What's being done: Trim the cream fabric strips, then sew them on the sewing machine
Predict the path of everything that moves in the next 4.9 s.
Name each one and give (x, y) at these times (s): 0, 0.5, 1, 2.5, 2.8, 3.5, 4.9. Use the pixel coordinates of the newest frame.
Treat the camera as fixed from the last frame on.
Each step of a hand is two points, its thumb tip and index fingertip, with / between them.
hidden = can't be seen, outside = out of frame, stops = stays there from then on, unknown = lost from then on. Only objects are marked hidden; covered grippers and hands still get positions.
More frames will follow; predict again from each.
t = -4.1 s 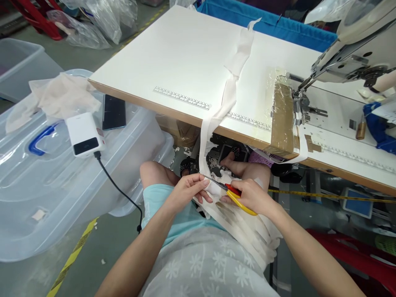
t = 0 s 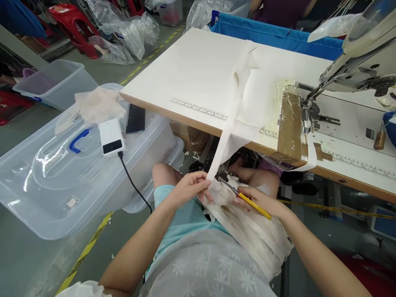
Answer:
scissors with yellow and red handles: (242, 196) (235, 191) (234, 193) hidden (248, 205) (238, 197) (233, 195)
long cream fabric strip: (235, 117) (234, 115) (233, 114) (207, 120) (209, 114) (210, 104) (212, 106)
left hand: (216, 181)/(213, 186) (213, 179)/(211, 187) (212, 180)/(211, 188) (180, 183)/(180, 185) (211, 193)/(210, 192) (213, 179)/(212, 187) (214, 182)/(211, 192)
right hand: (231, 201)/(244, 203) (224, 196)/(242, 195) (223, 196)/(243, 195) unknown

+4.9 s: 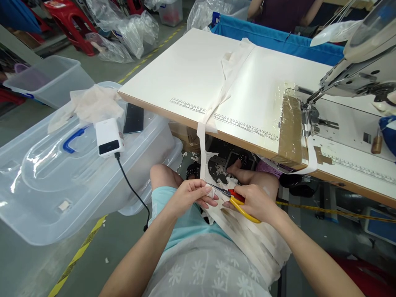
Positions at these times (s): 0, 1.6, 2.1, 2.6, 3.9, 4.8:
scissors with yellow and red handles: (234, 198) hidden hidden (311, 254) (231, 200) (250, 213)
long cream fabric strip: (213, 107) hidden (220, 129) (221, 118) (225, 120) (227, 113)

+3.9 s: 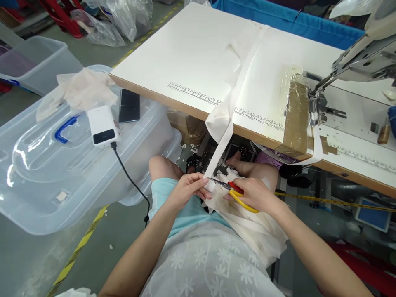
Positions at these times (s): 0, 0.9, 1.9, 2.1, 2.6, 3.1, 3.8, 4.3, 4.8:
scissors with yellow and red handles: (233, 191) (252, 203) (243, 197) (240, 196) (238, 195) (236, 195) (256, 199) hidden hidden
long cream fabric strip: (228, 107) (229, 100) (208, 97) (208, 99) (208, 98) (208, 98) (208, 106) (209, 95) (229, 114)
left hand: (212, 180)/(209, 186) (212, 145)/(211, 147) (223, 182)/(218, 190) (218, 179)/(215, 188) (216, 179)/(214, 188) (217, 181)/(213, 190) (219, 82)/(217, 69) (207, 75)/(210, 87) (211, 185)/(209, 186)
right hand: (222, 194)/(241, 194) (238, 204)/(252, 208) (233, 201)/(246, 203) (230, 202)/(245, 202) (227, 197)/(245, 199) (225, 196)/(244, 197) (242, 199)/(245, 199) unknown

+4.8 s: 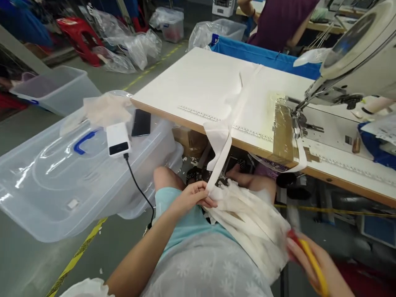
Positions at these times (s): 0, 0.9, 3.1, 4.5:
scissors with yellow and red handles: hidden (234, 200) (245, 197) (233, 196)
long cream fabric strip: (226, 128) (227, 129) (204, 117) (205, 115)
left hand: (212, 188)/(210, 191) (213, 187)/(210, 194) (212, 178)/(212, 179) (215, 182)/(212, 190)

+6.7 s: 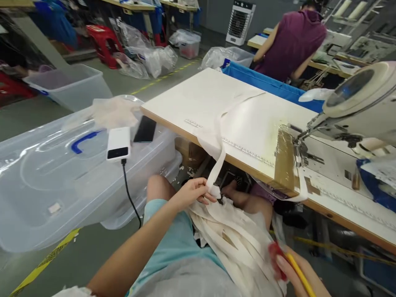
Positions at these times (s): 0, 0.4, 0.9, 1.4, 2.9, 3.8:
scissors with yellow and red handles: (290, 260) (234, 204) (228, 198) (223, 194) hidden (238, 219)
long cream fabric strip: (217, 136) (215, 133) (214, 133) (215, 133) (158, 213) (217, 208)
left hand: (215, 186)/(211, 190) (211, 187)/(208, 194) (209, 186)/(205, 194) (209, 184)/(205, 193) (229, 201)/(225, 206) (220, 197)/(215, 208)
right hand: (266, 247)/(264, 253) (224, 207)/(238, 209) (219, 200)/(236, 200) (216, 197)/(232, 197) unknown

